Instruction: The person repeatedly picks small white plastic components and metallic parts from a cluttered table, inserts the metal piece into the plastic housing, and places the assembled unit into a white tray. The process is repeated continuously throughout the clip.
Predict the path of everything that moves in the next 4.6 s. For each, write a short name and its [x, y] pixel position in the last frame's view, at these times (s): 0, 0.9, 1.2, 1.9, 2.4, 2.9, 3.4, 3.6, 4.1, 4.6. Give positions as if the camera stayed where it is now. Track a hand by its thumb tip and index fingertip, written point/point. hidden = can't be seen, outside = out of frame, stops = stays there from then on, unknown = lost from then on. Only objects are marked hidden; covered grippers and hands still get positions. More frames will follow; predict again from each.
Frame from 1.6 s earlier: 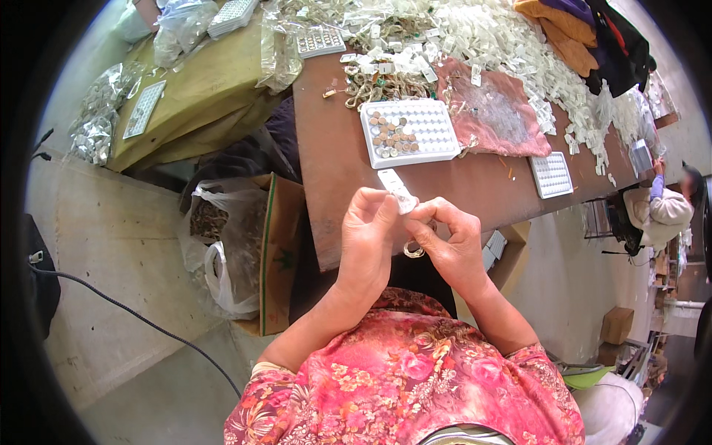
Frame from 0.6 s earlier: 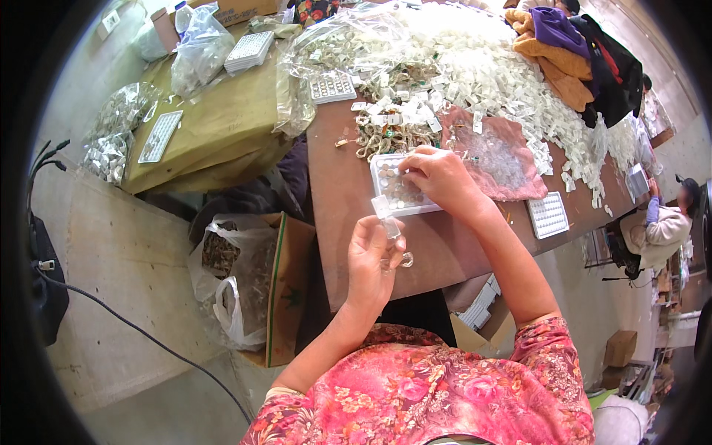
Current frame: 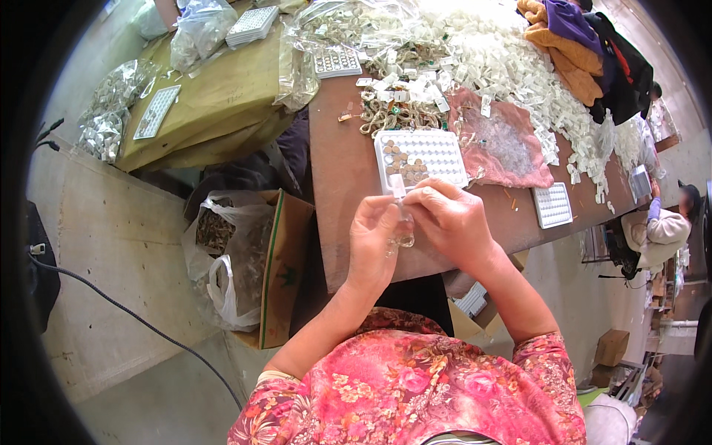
white plastic battery housing with LED wire: [399, 197] [402, 200] [401, 199] [402, 198] [394, 198] [392, 197] [402, 200] [396, 198] [417, 213] [437, 233]
left hand: [390, 207]/[392, 200] [388, 205]/[396, 200] [389, 204]/[396, 198] [391, 205]/[399, 200] [383, 207]/[384, 199] [378, 202]/[385, 196] [391, 208]/[395, 203] [386, 206]/[390, 203] [407, 226]/[410, 221] [420, 222]/[439, 219]
right hand: [411, 208]/[410, 200] [413, 218]/[403, 205] [415, 213]/[410, 204] [412, 209]/[408, 199] [395, 145]/[395, 136] [403, 149]/[408, 142] [411, 208]/[413, 202] [409, 212]/[407, 202] [419, 233]/[425, 208] [441, 227]/[444, 215]

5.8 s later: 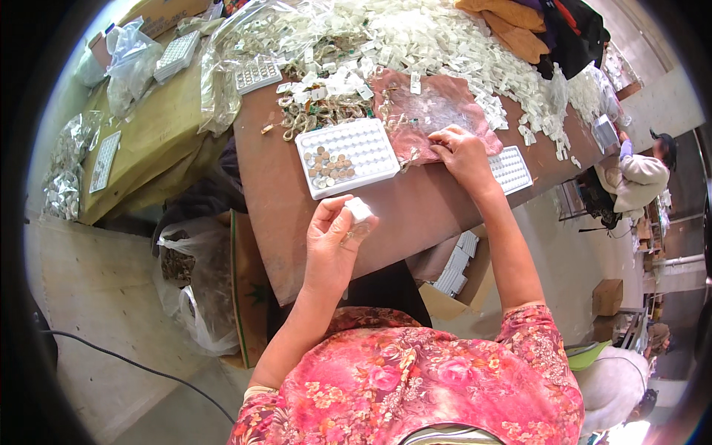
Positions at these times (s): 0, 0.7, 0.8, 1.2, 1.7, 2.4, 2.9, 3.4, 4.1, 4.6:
white plastic battery housing with LED wire: [357, 210] [367, 213] [367, 212] [369, 213] [374, 218] [375, 219] [357, 183] hidden hidden hidden
white hinged plastic battery housing: hidden hidden hidden hidden hidden hidden hidden hidden [280, 125] [310, 183]
white hinged plastic battery housing: hidden hidden hidden hidden hidden hidden hidden hidden [371, 70] [418, 108]
left hand: [344, 213]/[350, 199] [355, 217]/[360, 200] [359, 219]/[361, 199] [355, 208]/[367, 195] [365, 212]/[373, 198] [363, 213]/[374, 202] [358, 183]/[359, 164] [312, 62]/[301, 58] [261, 108]/[273, 102] [345, 172]/[342, 171]
right hand: [436, 144]/[434, 138] [427, 160]/[425, 157] [407, 181]/[404, 178] [384, 205]/[378, 199] [386, 210]/[380, 197] [386, 211]/[389, 209] [422, 225]/[424, 209] [435, 246]/[435, 242] [384, 74]/[372, 66] [428, 98]/[430, 98]

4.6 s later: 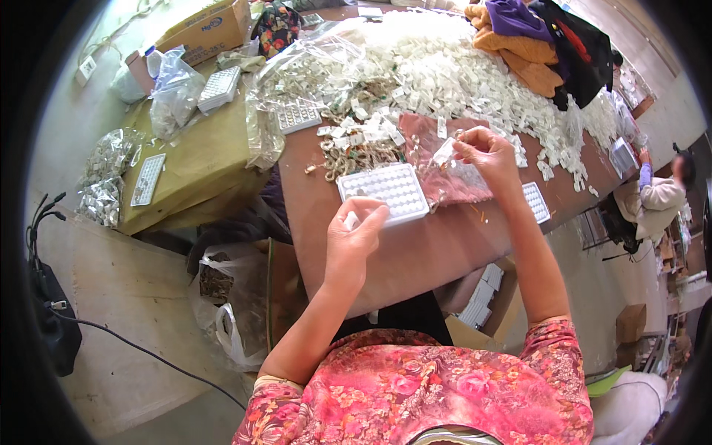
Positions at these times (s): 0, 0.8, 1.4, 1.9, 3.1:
white hinged plastic battery housing: [352, 220] [403, 229] [361, 246] [385, 275] [384, 255]
coiled LED wire with small circuit board: [457, 156] [440, 199] [432, 248] [415, 267] [403, 297]
white hinged plastic battery housing: [444, 152] [427, 173] stops
left hand: [382, 212]/[379, 211] [428, 227]/[418, 195] [392, 236]/[392, 230] [389, 259]/[389, 243] [393, 275]/[381, 266]
right hand: [453, 144]/[455, 143] [456, 181]/[443, 182] [439, 246]/[438, 232] [416, 259]/[419, 249] [399, 270]/[398, 269]

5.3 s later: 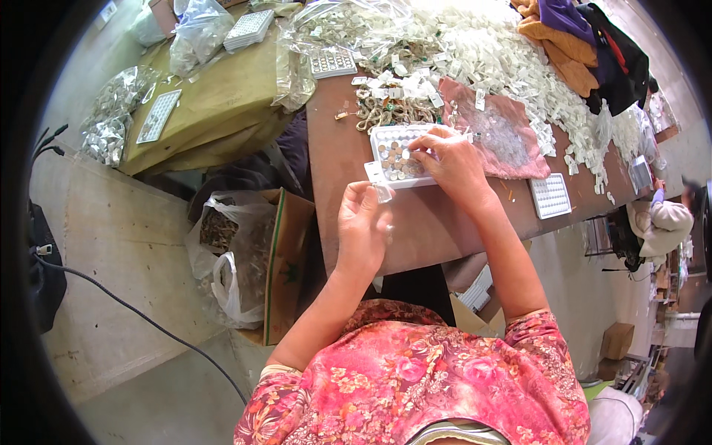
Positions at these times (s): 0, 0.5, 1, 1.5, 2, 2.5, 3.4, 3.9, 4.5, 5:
white hinged plastic battery housing: [378, 181] [378, 179] [384, 179] [391, 183] [390, 177] [383, 180] [386, 183] [427, 215] [438, 228] [421, 203]
coiled LED wire with small circuit board: [388, 230] [397, 224] [404, 219] [403, 223] [403, 226] [392, 231] [399, 228] [426, 255] [437, 260] [433, 231]
left hand: [367, 187]/[370, 185] [367, 187]/[371, 181] [375, 190]/[377, 181] [379, 193]/[383, 182] [379, 188]/[384, 181] [371, 187]/[375, 182] [374, 190]/[380, 182] [409, 207]/[423, 197] [424, 215]/[441, 210] [412, 203]/[414, 195]
right hand: [418, 155]/[415, 149] [400, 140]/[395, 135] [402, 183]/[400, 175] [404, 193]/[399, 185] [403, 199]/[393, 187] [389, 148]/[391, 142] [400, 200]/[395, 183] [427, 209]/[433, 196] [442, 235]/[445, 216] [494, 158]/[492, 151]

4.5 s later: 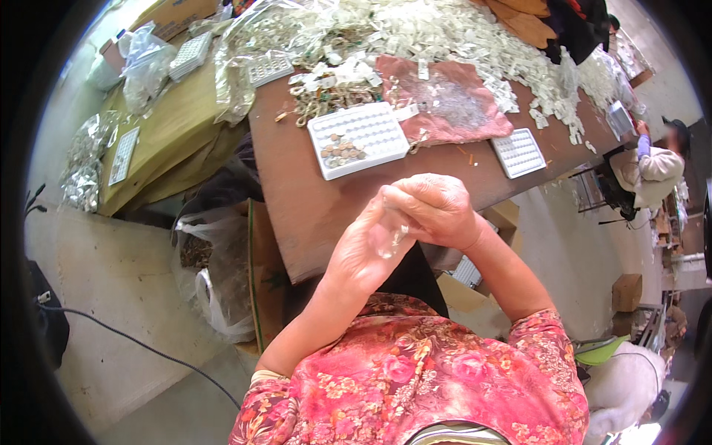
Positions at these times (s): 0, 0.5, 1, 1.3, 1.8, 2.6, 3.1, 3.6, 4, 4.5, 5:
white hinged plastic battery housing: [389, 207] [369, 185] [373, 186] [377, 187] [378, 189] [385, 196] [387, 196] [284, 47] hidden hidden hidden
coiled LED wire with small circuit board: [394, 241] [386, 212] [388, 214] [381, 221] [386, 223] [384, 230] [386, 230] hidden hidden hidden hidden
coiled LED wire with small circuit board: hidden hidden hidden hidden hidden hidden hidden hidden [289, 61] [396, 108] [389, 153]
left hand: [373, 197]/[392, 188] [359, 187]/[360, 179] [361, 189]/[364, 180] [364, 188]/[368, 179] [364, 184]/[372, 179] [374, 188]/[382, 186] [381, 194]/[386, 191] [298, 53]/[282, 45] [291, 49]/[287, 47] [352, 139]/[349, 133] [370, 170]/[369, 158]
right hand: [394, 214]/[389, 193] [448, 125]/[445, 118] [446, 121]/[444, 117] [418, 148]/[415, 144] [390, 180]/[392, 177] [397, 188]/[398, 186] [397, 197]/[399, 195] [443, 207]/[443, 204] [450, 204]/[451, 200] [383, 124]/[386, 98] [383, 174]/[375, 141]

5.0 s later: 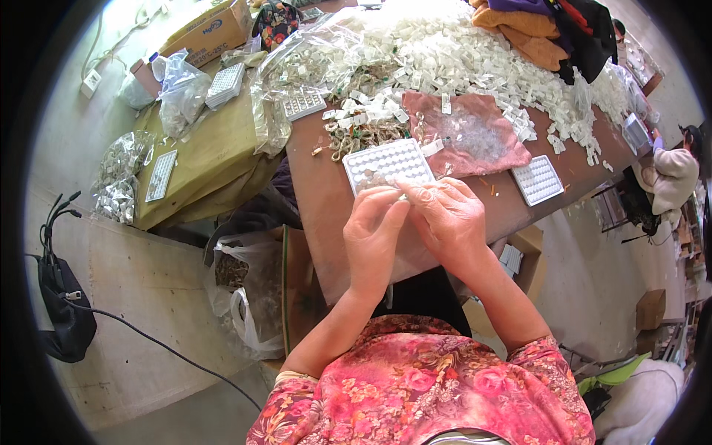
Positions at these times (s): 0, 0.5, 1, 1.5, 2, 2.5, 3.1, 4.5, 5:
coiled LED wire with small circuit board: [417, 189] [434, 221] [434, 214] [435, 244] [469, 259] [429, 230] [430, 256] [437, 283] [417, 278]
white hinged plastic battery housing: hidden hidden hidden hidden hidden [387, 185] [401, 200] [404, 229] [396, 230]
left hand: [400, 204]/[400, 193] [386, 211]/[392, 204] [394, 211]/[395, 207] [337, 140]/[335, 137] [328, 112]/[325, 110] [380, 170]/[384, 171] [405, 221]/[395, 211] [411, 247]/[401, 242] [388, 233]/[390, 234]
right hand: [412, 207]/[405, 179] [428, 224]/[429, 212] [433, 222]/[441, 200] [441, 220]/[445, 214] [471, 234]/[474, 228] [424, 184]/[417, 183] [421, 213]/[416, 215] [425, 255]/[425, 257] [407, 254]/[409, 255]

